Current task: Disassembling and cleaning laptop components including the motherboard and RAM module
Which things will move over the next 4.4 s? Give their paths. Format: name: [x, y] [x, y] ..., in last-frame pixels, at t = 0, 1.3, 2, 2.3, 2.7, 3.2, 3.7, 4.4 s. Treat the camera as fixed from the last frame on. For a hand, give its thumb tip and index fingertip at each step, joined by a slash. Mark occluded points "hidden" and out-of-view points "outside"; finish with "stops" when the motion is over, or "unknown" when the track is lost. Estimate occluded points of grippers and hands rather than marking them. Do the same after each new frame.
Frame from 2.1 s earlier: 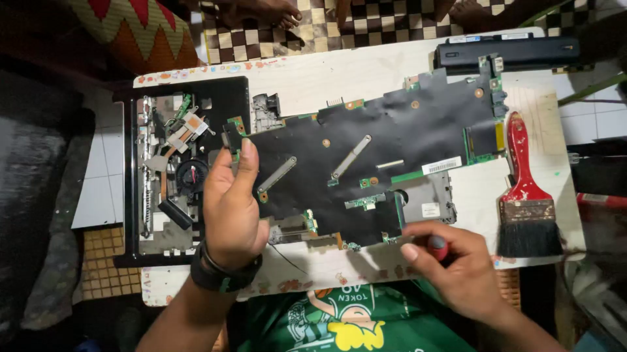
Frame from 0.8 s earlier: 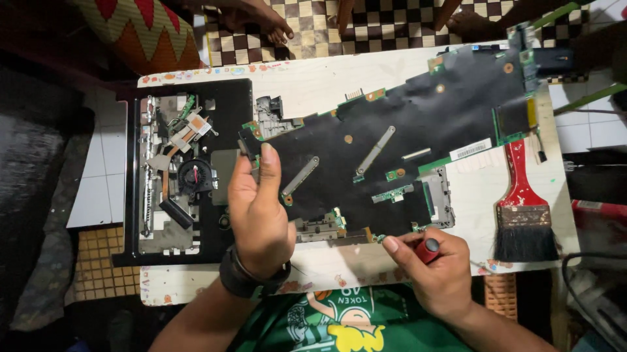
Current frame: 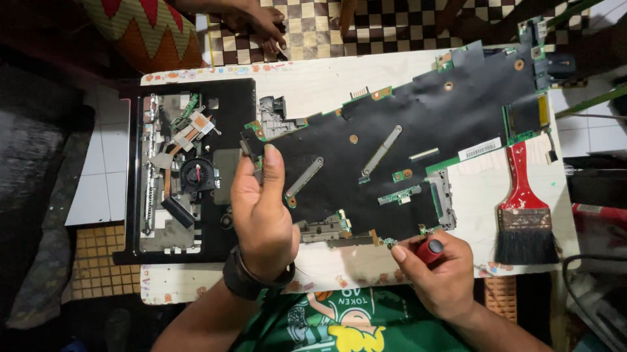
black and green laptop motherboard: [397, 143] [394, 143] [385, 146] [387, 146] [395, 160] [391, 171] [391, 162] [387, 151]
red-handled screwdriver: [430, 251] [441, 245] [447, 244] [447, 245] [458, 212] [441, 220] [439, 210] [431, 197]
left hand: [267, 151]/[269, 125] [262, 149]/[271, 134] [259, 152]/[263, 133] [258, 151]/[266, 138] [262, 160]/[271, 149] [250, 175]/[259, 165] [260, 159]/[269, 150] [269, 150]/[274, 130]
right hand: [398, 250]/[404, 257] [423, 246]/[429, 261] [420, 238]/[413, 246] [420, 239]/[413, 246] [438, 211]/[427, 201] [399, 226]/[411, 214] [402, 218]/[411, 209] [393, 204]/[408, 202]

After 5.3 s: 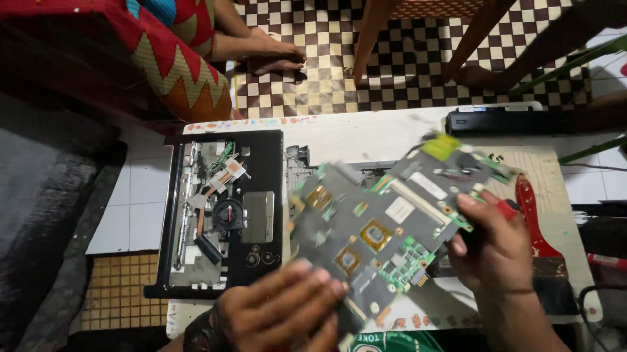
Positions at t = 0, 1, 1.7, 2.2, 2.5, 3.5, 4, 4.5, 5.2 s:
black and green laptop motherboard: [392, 223] [331, 175] [176, 203] [197, 219] [198, 219] [208, 221] [212, 221] [213, 222] [218, 225]
red-handled screwdriver: [507, 209] [477, 233] [468, 234] [458, 246] [465, 249] [462, 246] stops
left hand: [336, 326]/[344, 311] [219, 225]/[227, 194] [115, 284]/[121, 250] [163, 297]/[160, 271] [167, 297]/[167, 275] [184, 294]/[187, 275] [199, 294]/[210, 279] [211, 296]/[216, 298] [224, 307]/[234, 314]
right hand: [461, 196]/[462, 200] [441, 225]/[435, 208] [433, 224]/[426, 203] [424, 234]/[424, 214] [433, 237]/[431, 216] stops

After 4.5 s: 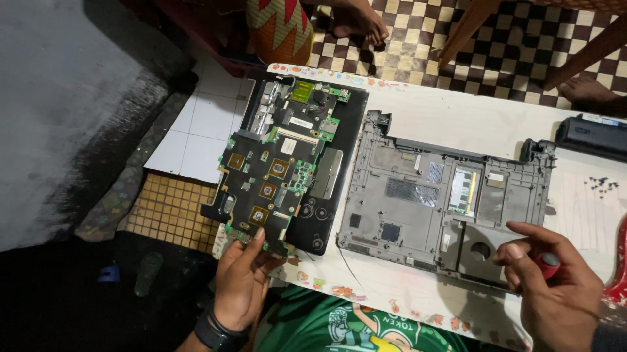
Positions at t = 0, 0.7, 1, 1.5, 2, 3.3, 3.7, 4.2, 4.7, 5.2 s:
red-handled screwdriver: [547, 264] [545, 263] [530, 245] [547, 241] outside [601, 268] [599, 271] [607, 286] hidden hidden
red paintbrush with black bristles: [619, 284] [619, 284] [619, 284] [619, 284] [625, 274] [603, 260] [604, 259] [611, 266] [530, 233] [523, 280]
gray laptop bottom case: [442, 203] [442, 203] [442, 203] [442, 203] [442, 203] [449, 209] [455, 220] [444, 230] stops
left hand: [260, 233]/[263, 237] [270, 246]/[277, 257] [286, 285]/[287, 289] [404, 296]/[400, 268] [435, 307]/[436, 249] [437, 273]/[438, 270] [445, 286]/[445, 283] [416, 293]/[432, 290] [386, 314]/[389, 269] [391, 321]/[391, 269]
right hand: [512, 245]/[514, 224] [512, 244]/[514, 224] [512, 248]/[518, 223] [536, 251]/[540, 224] [608, 254]/outside [589, 259]/[605, 251] [588, 261]/[607, 249] [586, 262]/[600, 250] [489, 255]/[503, 214] [530, 333]/[503, 270]

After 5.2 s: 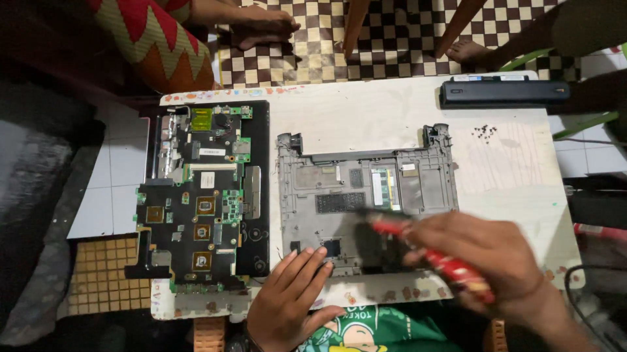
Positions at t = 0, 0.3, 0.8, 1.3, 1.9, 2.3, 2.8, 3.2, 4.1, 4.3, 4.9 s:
red-handled screwdriver: hidden hidden [501, 225] [496, 227] [489, 227] [483, 226] hidden hidden hidden hidden [472, 279]
red paintbrush with black bristles: [416, 244] [442, 188] [463, 189] [465, 188] [457, 189] [444, 190] [442, 192] [452, 200] [504, 213] [502, 215] [511, 215]
green RAM module: [384, 188] [384, 188] [391, 188] [397, 185] [396, 183] [387, 184] [396, 184] [385, 186] [378, 203] [384, 205] [406, 224]
left hand: [347, 314]/[332, 265] [349, 282]/[339, 251] [383, 206]/[369, 167] [388, 203]/[374, 170] [390, 200]/[379, 167] [389, 200]/[379, 166] [389, 200]/[389, 163] [380, 196]/[370, 167] [363, 214]/[354, 184] [367, 217]/[358, 185] [385, 233]/[378, 200]
right hand: [438, 289]/[410, 237] [439, 217]/[444, 185] [461, 200]/[459, 188] [461, 201]/[458, 188] [463, 206]/[451, 187] [458, 207]/[448, 190] [448, 202]/[442, 190] [445, 218]/[446, 197] [496, 277]/[486, 232] [505, 277]/[485, 237] [459, 263]/[455, 238]

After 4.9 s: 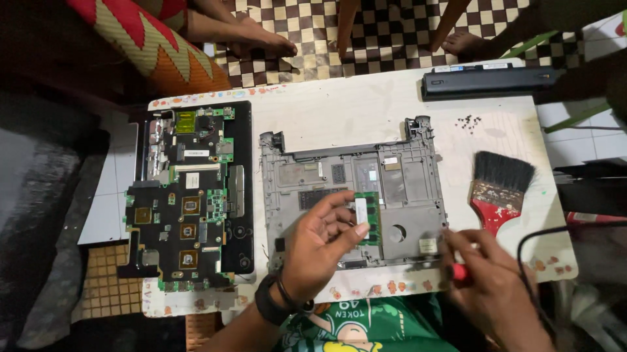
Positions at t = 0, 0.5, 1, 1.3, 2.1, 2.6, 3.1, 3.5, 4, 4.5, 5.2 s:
red-handled screwdriver: [458, 274] [422, 259] [444, 250] [485, 232] [454, 280] hidden hidden hidden hidden hidden hidden
red paintbrush with black bristles: [497, 207] [497, 207] [497, 207] [494, 202] [422, 235] [400, 214] [388, 223] [411, 216] [397, 216] [423, 202] [409, 205]
green RAM module: [367, 218] [365, 231] [360, 227] [345, 220] [338, 212] [341, 223] [327, 209] [325, 208] [309, 198] [227, 197] [186, 184]
left hand: [365, 229]/[359, 196] [371, 246]/[364, 228] [358, 234]/[358, 231] [345, 227]/[341, 226] [336, 219]/[340, 212] [339, 225]/[342, 238] [330, 220]/[339, 221] [320, 215]/[327, 232] [303, 211]/[313, 203] [222, 208]/[209, 183] [183, 192]/[181, 188]
right hand: [446, 258]/[441, 232] [389, 250]/[384, 244] [410, 228]/[406, 223] [455, 223]/[478, 203] [437, 269]/[439, 220] [434, 267]/[414, 211] [424, 272]/[398, 227] [431, 260]/[419, 221] [432, 269]/[404, 223] [442, 238]/[433, 202] [429, 241]/[420, 206]

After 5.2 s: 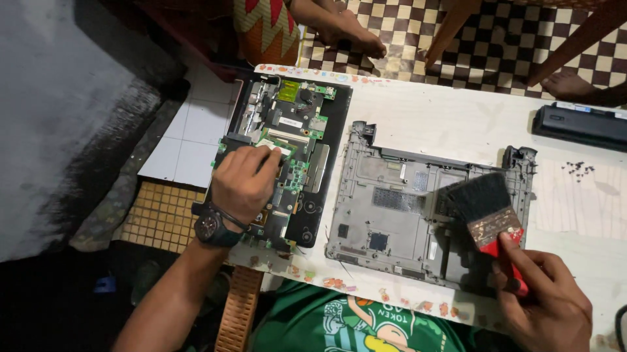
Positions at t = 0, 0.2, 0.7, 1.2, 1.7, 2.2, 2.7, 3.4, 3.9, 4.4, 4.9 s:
red paintbrush with black bristles: [495, 232] [494, 231] [487, 231] [484, 232] [480, 233] [445, 257] [442, 259] [436, 283] [491, 275] [523, 241] [519, 229]
green RAM module: [282, 147] [283, 144] [284, 141] [285, 144] [273, 151] [394, 215] [398, 213] [402, 210] [419, 211] [413, 214] [423, 226]
left hand: [277, 153]/[277, 149] [280, 150]/[283, 147] [280, 150]/[285, 145] [278, 152]/[285, 148] [276, 157]/[269, 150] [392, 226]/[393, 206] [405, 226]/[412, 213] [397, 210]/[404, 197] [410, 214]/[415, 206] [407, 214]/[407, 206] [420, 224]/[418, 214]
right hand: [504, 275]/[507, 236] [501, 272]/[505, 236] [494, 272]/[498, 236] [494, 276]/[495, 236] [490, 274]/[492, 236] [466, 305]/[455, 266] [464, 312]/[450, 269] [470, 328]/[443, 287] [491, 313]/[472, 268] [520, 281]/[535, 254] [519, 291]/[529, 243]

